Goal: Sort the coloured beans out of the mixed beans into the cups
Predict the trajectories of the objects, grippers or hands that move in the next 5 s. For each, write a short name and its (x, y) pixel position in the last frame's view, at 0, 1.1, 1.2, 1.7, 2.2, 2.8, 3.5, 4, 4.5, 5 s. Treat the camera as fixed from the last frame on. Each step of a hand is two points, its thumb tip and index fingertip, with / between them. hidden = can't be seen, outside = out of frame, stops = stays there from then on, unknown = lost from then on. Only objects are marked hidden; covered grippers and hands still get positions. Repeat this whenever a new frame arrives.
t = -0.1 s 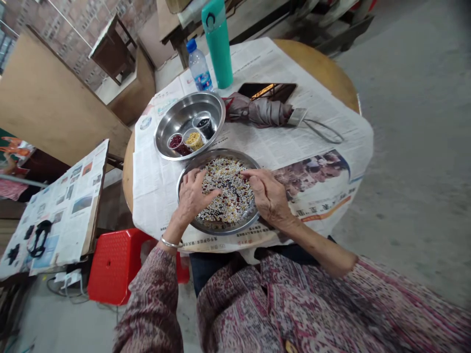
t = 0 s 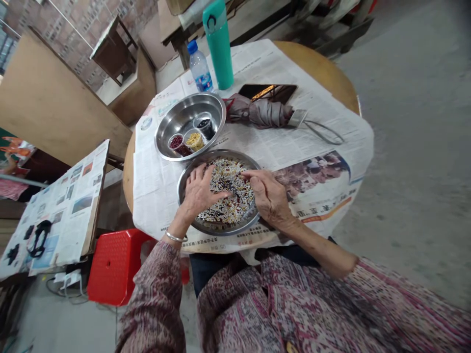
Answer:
pile of mixed beans: (224, 192) (224, 195) (225, 191) (222, 188) (225, 195) (213, 188) (222, 190) (226, 195) (226, 192) (221, 189)
left hand: (226, 191)/(215, 168) (217, 187)/(226, 184) (224, 194)/(231, 192) (224, 202)/(232, 199) (220, 189)/(227, 185) (236, 201)/(250, 196) (228, 218)/(227, 197) (225, 176)/(219, 164) (223, 195)/(228, 194) (219, 206)/(226, 199)

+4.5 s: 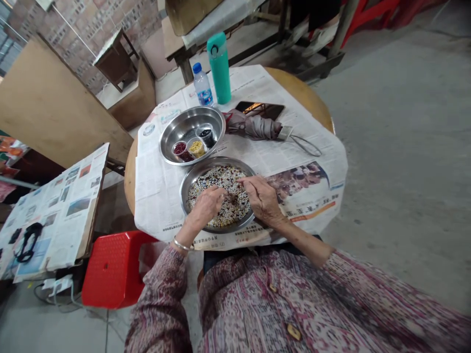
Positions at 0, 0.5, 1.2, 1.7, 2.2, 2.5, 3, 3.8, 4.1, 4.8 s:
pile of mixed beans: (226, 195) (221, 192) (209, 190) (219, 194) (218, 192) (212, 195) (220, 197) (217, 191) (223, 205) (219, 197)
left hand: (223, 197)/(228, 197) (219, 207)/(226, 201) (243, 199)/(247, 183) (215, 210)/(219, 210) (214, 208)/(214, 212) (215, 207)/(215, 209) (207, 203)/(211, 205) (203, 204)/(206, 196) (202, 203)/(200, 192) (205, 203)/(204, 194)
right hand: (245, 183)/(235, 184) (244, 184)/(236, 186) (249, 184)/(240, 184) (245, 185)/(239, 187) (234, 213)/(237, 218) (215, 193)/(211, 187) (227, 182)/(218, 185) (221, 201)/(213, 205) (205, 199)/(197, 189) (219, 195)/(216, 186)

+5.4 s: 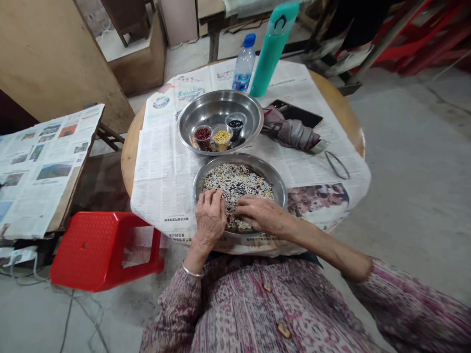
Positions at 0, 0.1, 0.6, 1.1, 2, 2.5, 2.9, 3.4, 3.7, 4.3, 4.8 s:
pile of mixed beans: (235, 190) (232, 191) (236, 185) (235, 203) (231, 194) (232, 198) (240, 187) (235, 196) (235, 186) (235, 190) (238, 186)
left hand: (222, 199)/(224, 193) (222, 199)/(225, 195) (217, 198)/(220, 188) (216, 198)/(219, 187) (216, 198)/(220, 189) (217, 197)/(221, 189) (217, 198)/(218, 187) (218, 200)/(221, 188) (218, 200)/(221, 189) (223, 203)/(224, 193) (235, 210)/(242, 197)
right hand: (240, 214)/(237, 219) (242, 200)/(234, 203) (225, 208)/(221, 207) (212, 183)/(210, 173) (229, 197)/(225, 197) (239, 192)/(233, 198) (219, 196)/(212, 200) (245, 181)/(238, 181) (222, 202)/(217, 196) (246, 205)/(237, 208) (253, 201)/(242, 198)

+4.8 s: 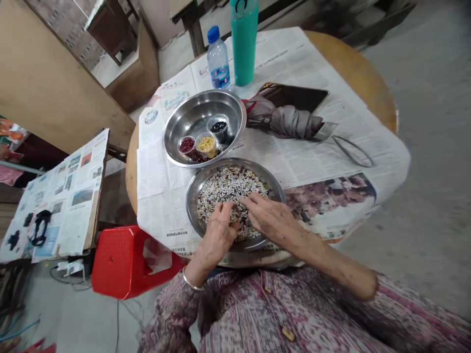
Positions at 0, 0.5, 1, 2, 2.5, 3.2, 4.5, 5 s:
pile of mixed beans: (233, 194) (235, 204) (229, 197) (236, 207) (230, 199) (238, 206) (233, 205) (225, 197)
left hand: (232, 220)/(237, 207) (241, 192)/(227, 170) (250, 229)/(252, 221) (235, 204)/(244, 202) (234, 223)/(243, 221) (229, 196)/(236, 196) (225, 197)/(231, 195) (250, 215)/(260, 212)
right hand: (250, 209)/(240, 206) (257, 201)/(243, 198) (264, 199)/(252, 195) (260, 200)/(249, 195) (259, 203)/(255, 206) (258, 200)/(254, 203) stops

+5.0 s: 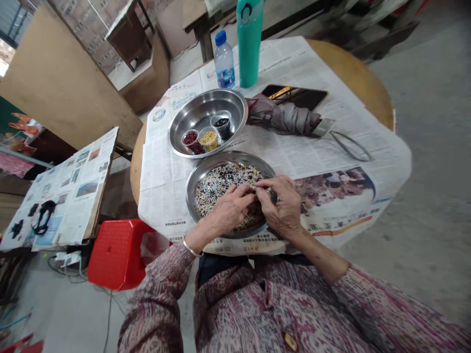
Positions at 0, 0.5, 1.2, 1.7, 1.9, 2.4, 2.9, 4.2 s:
pile of mixed beans: (224, 188) (233, 197) (236, 199) (232, 197) (234, 195) (220, 187) (233, 195) (232, 195)
left hand: (248, 206)/(258, 203) (212, 182)/(220, 179) (239, 178)/(243, 171) (217, 182)/(215, 180) (231, 203)/(230, 194) (261, 204)/(265, 186) (221, 213)/(218, 202) (224, 203)/(232, 203)
right hand: (259, 188)/(255, 189) (260, 187)/(254, 186) (260, 186)/(255, 187) (259, 187)/(254, 187) (259, 187)/(254, 187) (268, 185)/(258, 182) (265, 185)/(258, 182) (264, 184)/(257, 182)

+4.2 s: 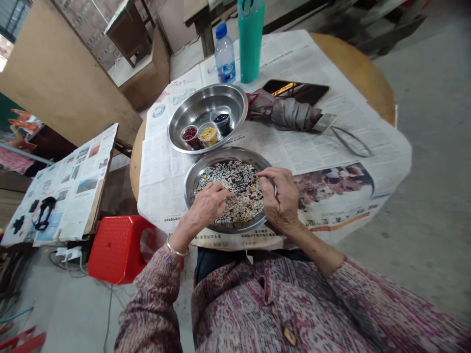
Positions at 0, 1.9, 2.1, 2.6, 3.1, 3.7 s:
pile of mixed beans: (231, 191) (226, 195) (228, 188) (234, 187) (224, 193) (234, 203)
left hand: (223, 198)/(230, 199) (201, 204)/(207, 198) (202, 204)/(207, 199) (200, 204)/(202, 196) stops
right hand: (263, 180)/(256, 177) (238, 205)/(235, 198) (226, 212)/(217, 208) (207, 203)/(200, 197) (233, 221)/(230, 226) (210, 196)/(202, 188)

